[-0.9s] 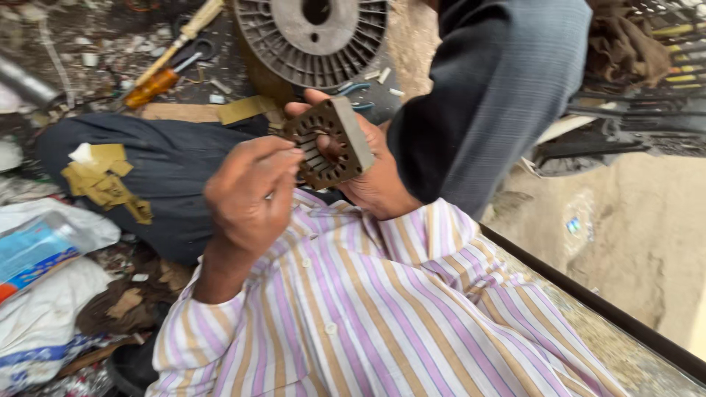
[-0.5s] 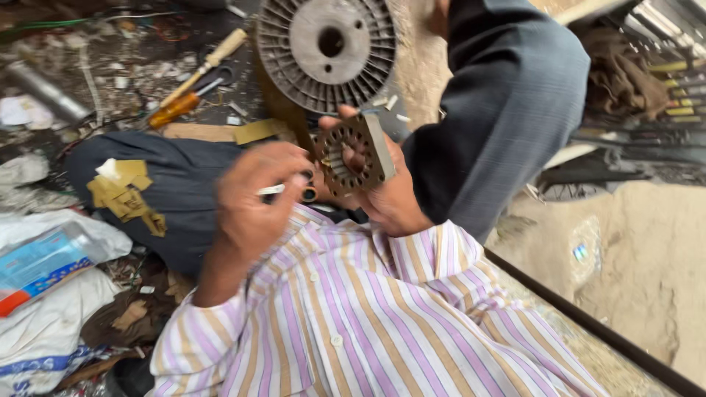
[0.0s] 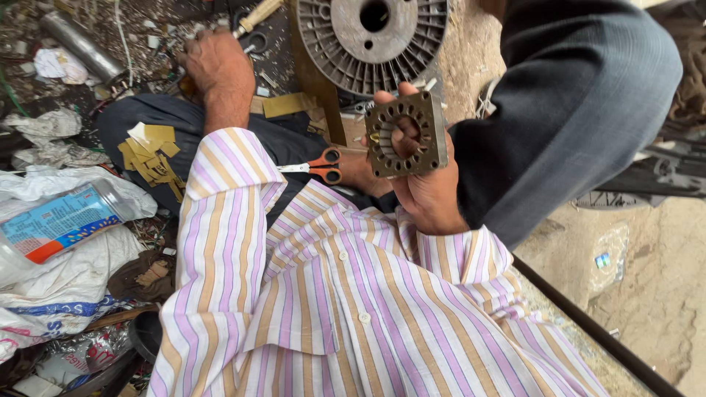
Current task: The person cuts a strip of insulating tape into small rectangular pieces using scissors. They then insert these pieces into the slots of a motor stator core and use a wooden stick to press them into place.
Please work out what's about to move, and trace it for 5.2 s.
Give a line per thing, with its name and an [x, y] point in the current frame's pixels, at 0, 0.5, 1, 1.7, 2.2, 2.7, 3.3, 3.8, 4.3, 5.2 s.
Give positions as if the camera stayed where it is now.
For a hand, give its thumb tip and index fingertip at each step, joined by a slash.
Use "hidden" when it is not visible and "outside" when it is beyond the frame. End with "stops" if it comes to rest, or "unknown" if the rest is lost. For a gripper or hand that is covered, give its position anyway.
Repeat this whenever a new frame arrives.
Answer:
square metal stator core: [406, 136] [405, 136] [393, 152] [385, 153] [389, 142] [385, 134] [366, 147] [394, 186] [392, 170] [389, 169]
wooden stick tool with metal tip: [239, 31] [193, 32] [190, 193] [255, 210] [118, 213] [358, 152] [350, 120] [157, 90] [171, 214] [179, 178]
left hand: [232, 51]/[222, 44] [183, 74]/[174, 55] [265, 168]/[251, 158] [336, 171]/[328, 172] [218, 176]/[212, 174] [370, 169]/[348, 139] [351, 165]/[342, 129] [257, 117]/[281, 126] [296, 183]/[286, 172] [302, 163]/[288, 154]
right hand: [399, 130]/[404, 87] [401, 133]/[405, 86] [388, 142]/[388, 104] [381, 140]/[381, 107] [386, 135]/[392, 104] [388, 133]/[394, 109] [411, 166]/[353, 130] [376, 179]/[358, 132] [380, 158]/[360, 124] [372, 161]/[364, 125]

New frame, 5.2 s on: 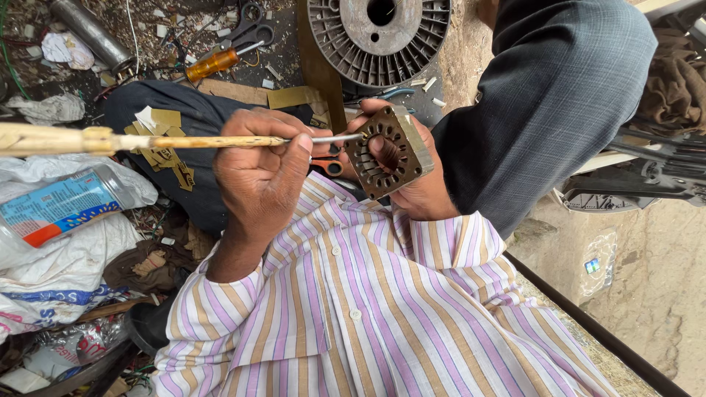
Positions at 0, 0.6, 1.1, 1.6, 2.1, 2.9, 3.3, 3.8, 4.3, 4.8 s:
square metal stator core: [387, 152] [381, 151] [380, 146] [381, 135] [385, 138] [371, 120] [387, 51] [385, 45] [359, 49] [359, 49]
wooden stick tool with metal tip: [182, 142] [183, 136] [215, 97] [332, 85] [323, 69] [298, 95] [246, 220] [223, 277] stops
small tan insulating tape piece: [185, 178] [185, 178] [185, 178] [185, 178] [185, 178] [185, 178] [185, 178] [185, 178] [192, 185] [182, 208]
left hand: [303, 139]/[290, 129] [302, 135]/[290, 128] [328, 116]/[320, 116] [345, 131]/[342, 126] [350, 131]/[352, 122] [367, 148]/[343, 156] [281, 221]/[267, 231] [272, 242]/[260, 241] [206, 177]/[199, 187] [196, 199]/[186, 186]
right hand: [371, 143]/[364, 109] [365, 137]/[358, 105] [374, 136]/[358, 113] [379, 129]/[369, 96] [376, 130]/[367, 93] [361, 155]/[362, 120] [405, 63]/[382, 28] [402, 28]/[366, 22] [356, 172]/[329, 138] [315, 208]/[306, 202]

